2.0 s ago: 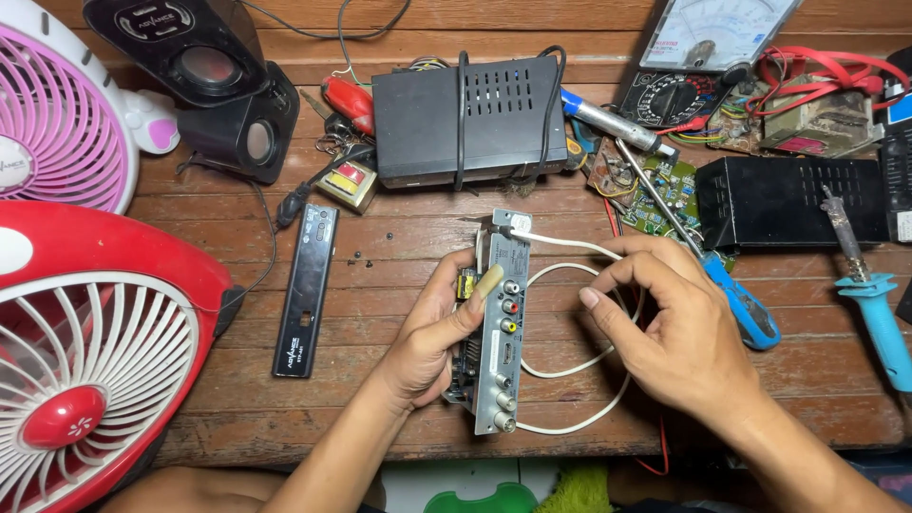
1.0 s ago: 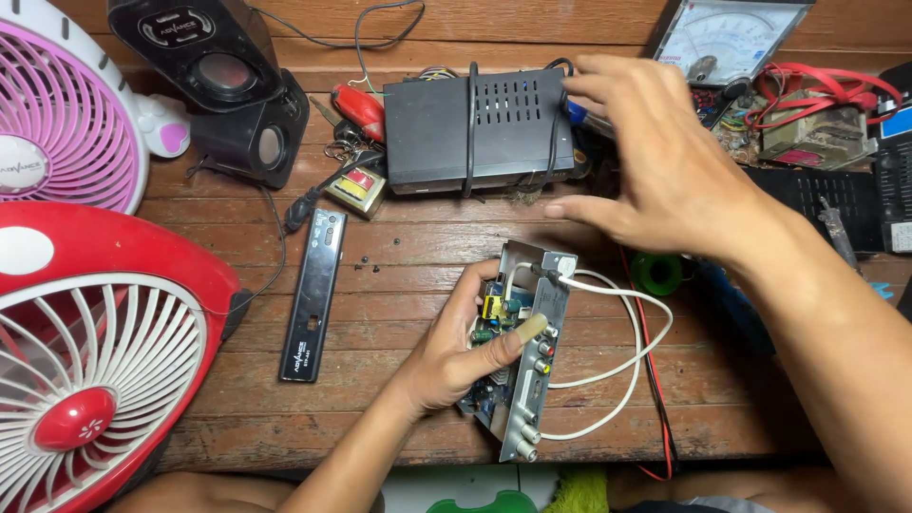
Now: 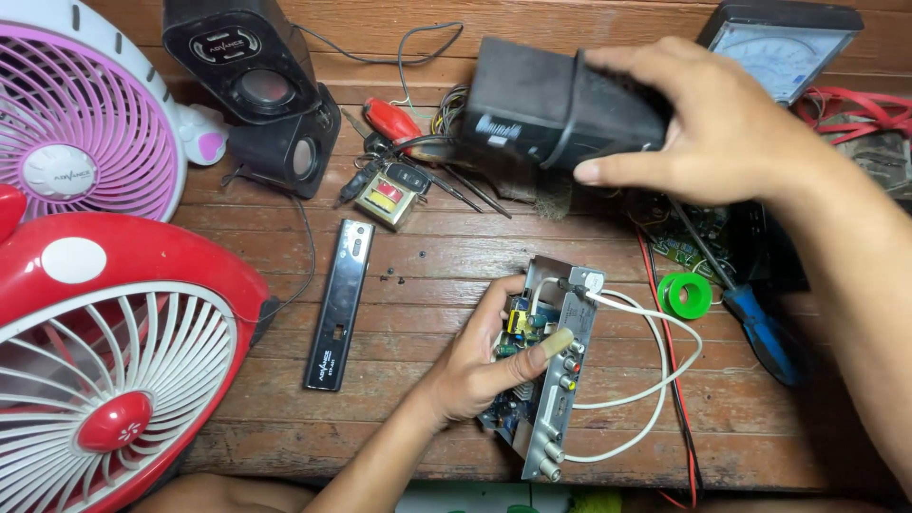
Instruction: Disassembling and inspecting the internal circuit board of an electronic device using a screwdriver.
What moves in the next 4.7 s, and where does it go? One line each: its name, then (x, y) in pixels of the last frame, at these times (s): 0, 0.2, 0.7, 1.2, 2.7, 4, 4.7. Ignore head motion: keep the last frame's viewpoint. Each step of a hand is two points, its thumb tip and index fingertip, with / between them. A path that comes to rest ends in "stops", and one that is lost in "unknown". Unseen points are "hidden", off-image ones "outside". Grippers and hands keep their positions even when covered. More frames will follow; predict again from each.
blue circuit board: (519, 366) (517, 363) (510, 361) (492, 367) (497, 350) (533, 340) (534, 348)
silver metal device chassis: (560, 370) (559, 370) (546, 389) (526, 406) (529, 334) (568, 330) (570, 338)
black set-top box with wrapped cord: (563, 111) (515, 125) (518, 126) (524, 128) (531, 132) stops
white USB cable: (658, 406) (657, 404) (653, 413) (640, 430) (660, 445) (670, 433) (668, 430)
left hand: (553, 350)/(549, 294) (550, 349)/(546, 293) (543, 371)/(542, 309) (518, 379)/(528, 320) (516, 298)/(506, 261) (564, 308)/(543, 267) (567, 321)/(543, 269)
right hand: (593, 180)/(588, 56) (535, 191)/(538, 78) (504, 203)/(514, 200) (463, 196)/(481, 212) (577, 259)/(594, 260) (687, 355)/(694, 343) (682, 349)/(686, 339)

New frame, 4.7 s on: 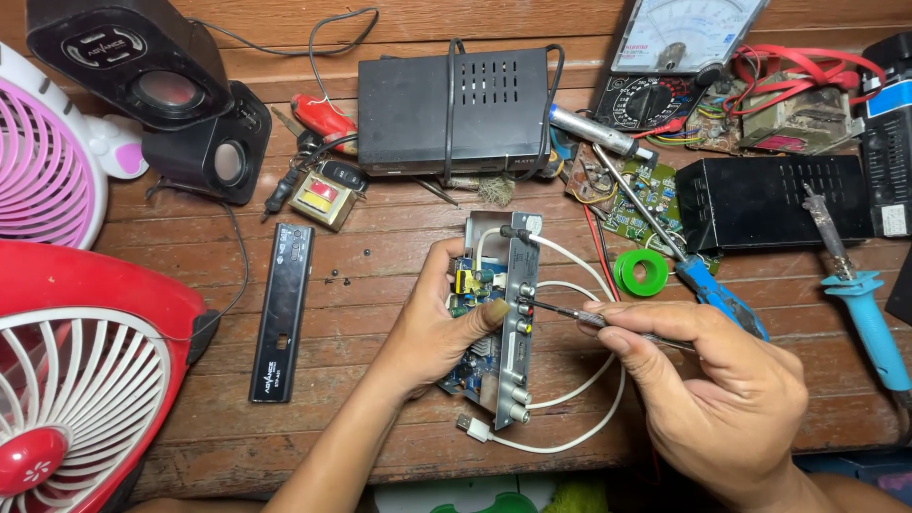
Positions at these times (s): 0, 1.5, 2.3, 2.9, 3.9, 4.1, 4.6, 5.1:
blue circuit board: (477, 336) (504, 333) (477, 311) (479, 309) (481, 309) (481, 308) (482, 306) (475, 302)
silver metal device chassis: (513, 322) (531, 321) (497, 296) (496, 296) (497, 297) (498, 299) (499, 296) (489, 290)
small silver screwdriver: (591, 319) (612, 359) (576, 316) (572, 301) (570, 300) (595, 307) (599, 305) (610, 289)
left hand: (504, 305)/(485, 254) (552, 387)/(481, 201) (522, 331)/(444, 196) (523, 326)/(452, 191) (528, 330)/(478, 211) (525, 326)/(472, 201) (528, 330)/(476, 200) (516, 313)/(488, 210)
right hand: (611, 324)/(614, 314) (622, 344)/(596, 400) (594, 325)/(623, 352) (592, 309)/(587, 315) (587, 308)/(602, 323) (582, 327)/(585, 295) (590, 316)/(585, 300) (608, 297)/(602, 278)

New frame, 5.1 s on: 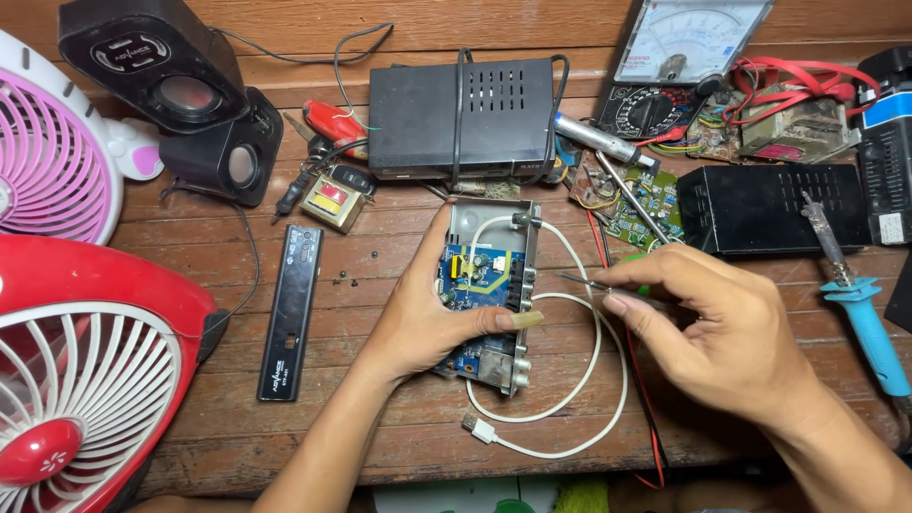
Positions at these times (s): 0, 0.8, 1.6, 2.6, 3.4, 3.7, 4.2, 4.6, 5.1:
blue circuit board: (480, 304) (484, 309) (488, 309) (489, 362) (497, 317) (502, 322) (498, 319) (498, 325) (471, 344)
silver metal device chassis: (494, 292) (493, 293) (492, 291) (510, 370) (496, 289) (512, 294) (550, 293) (558, 300) (547, 313)
small silver screwdriver: (613, 292) (574, 275) (578, 270) (398, 256) (595, 265) (603, 288) (614, 315) (611, 311) (619, 312)
white USB cable: (614, 418) (593, 430) (588, 427) (585, 429) (576, 430) (592, 441) (610, 420) stops
tiny black screw: hidden hidden hidden (363, 264) (380, 239) stops
left hand: (521, 315)/(493, 214) (520, 328)/(466, 200) (514, 322)/(459, 205) (510, 307)/(455, 221) (490, 279)/(432, 210) (496, 286)/(435, 215) (492, 281)/(438, 206) (490, 287)/(450, 211) (478, 290)/(468, 228)
right hand: (611, 300)/(604, 281) (545, 284)/(550, 291) (551, 274)/(558, 281) (412, 271)/(428, 247) (560, 290)/(574, 267) (553, 346)/(558, 311) (580, 329)/(580, 312) (585, 321)/(585, 311) (595, 314)/(588, 308)

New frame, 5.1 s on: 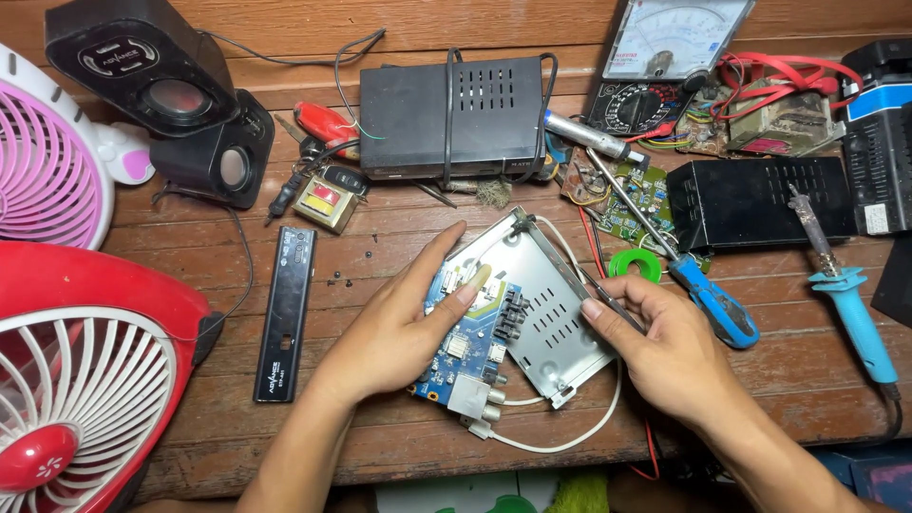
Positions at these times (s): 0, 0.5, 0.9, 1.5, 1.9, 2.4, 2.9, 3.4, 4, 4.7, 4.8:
blue circuit board: (467, 339) (463, 332) (459, 329) (432, 306) (444, 302) (481, 327) (577, 216) (585, 222) (582, 223) (506, 339) (508, 339)
silver metal device chassis: (542, 308) (539, 305) (530, 312) (529, 308) (529, 308) (529, 308) (525, 312) (529, 315) (527, 314) (503, 253) (505, 253)
white USB cable: (610, 412) (605, 411) (607, 410) (592, 416) stops
left hand: (473, 285)/(462, 225) (462, 278)/(465, 235) (459, 271)/(469, 227) (436, 255)/(455, 232) (438, 258)/(458, 239) (462, 268)/(485, 245) (470, 266)/(473, 214) (474, 269)/(490, 236) (469, 267)/(488, 237) (440, 241)/(444, 264) (463, 262)/(448, 260)
right hand: (589, 308)/(582, 302) (587, 301)/(592, 292) (592, 303)/(594, 293) (629, 328)/(640, 308) (621, 312)/(640, 296) (557, 344)/(503, 313) (612, 243)/(602, 242) (618, 242)/(601, 240) (617, 246)/(594, 253) (584, 355)/(530, 331) (578, 358)/(533, 335)

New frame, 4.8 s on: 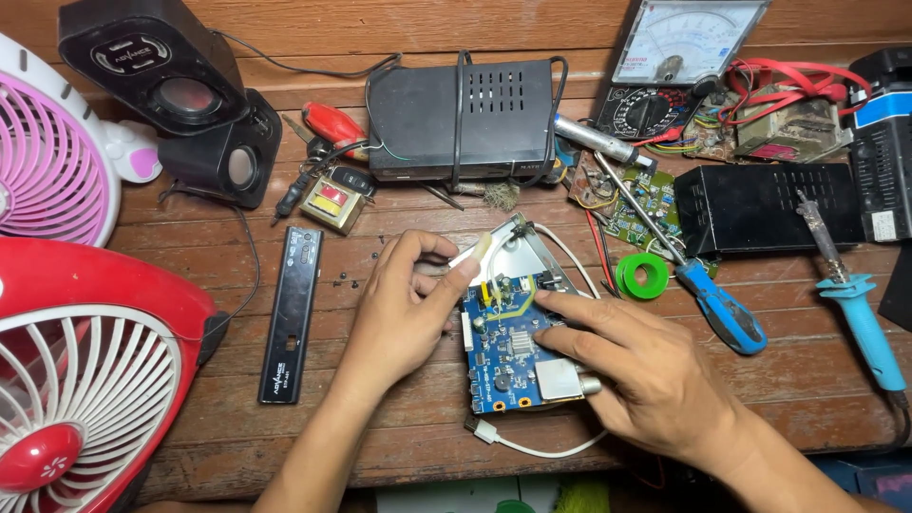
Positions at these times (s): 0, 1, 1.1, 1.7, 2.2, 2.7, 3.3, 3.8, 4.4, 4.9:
blue circuit board: (516, 342) (519, 335) (520, 335) (521, 332) (581, 240) (581, 247) stops
silver metal device chassis: (513, 256) (513, 254) (512, 253) (514, 255) (533, 326) (541, 324) stops
left hand: (471, 264)/(455, 263) (468, 275)/(455, 260) (470, 275)/(454, 261) (458, 256)/(457, 263) (468, 259)/(477, 225) (507, 295)/(495, 235) stops
right hand: (587, 363)/(541, 339) (589, 345)/(546, 328) (589, 347)/(543, 328) (606, 336)/(554, 309) (624, 281)/(597, 286) (619, 273)/(615, 294) (613, 277)/(616, 269) (613, 280)/(613, 264) (611, 279)/(608, 266) (608, 277)/(603, 273)

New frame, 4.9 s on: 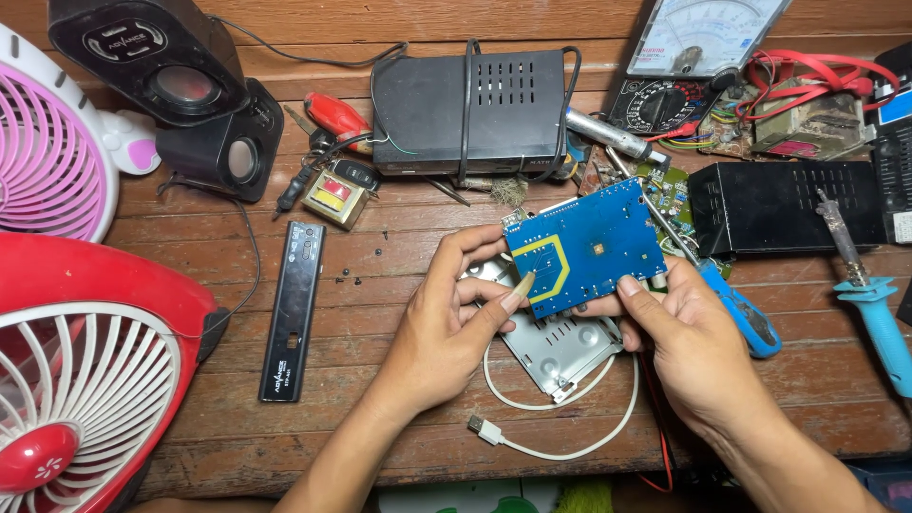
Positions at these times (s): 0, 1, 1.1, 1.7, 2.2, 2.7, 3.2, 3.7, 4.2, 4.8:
blue circuit board: (586, 249) (586, 266) (565, 289) (529, 302) stops
left hand: (521, 296)/(502, 231) (489, 273)/(489, 244) (460, 262)/(482, 247) (481, 268)/(473, 255) (483, 271)/(475, 253) (481, 271)/(476, 254) (480, 271)/(474, 252) (475, 268)/(474, 253) (478, 269)/(475, 254) (483, 273)/(477, 250)
right hand: (618, 277)/(613, 273) (634, 298)/(653, 271) (621, 312)/(636, 304) (611, 354)/(564, 319) (562, 358)/(554, 324) (560, 356)/(554, 324) (561, 357)/(556, 325) (552, 363)/(551, 328) (553, 359)/(550, 325) (561, 350)/(554, 325)

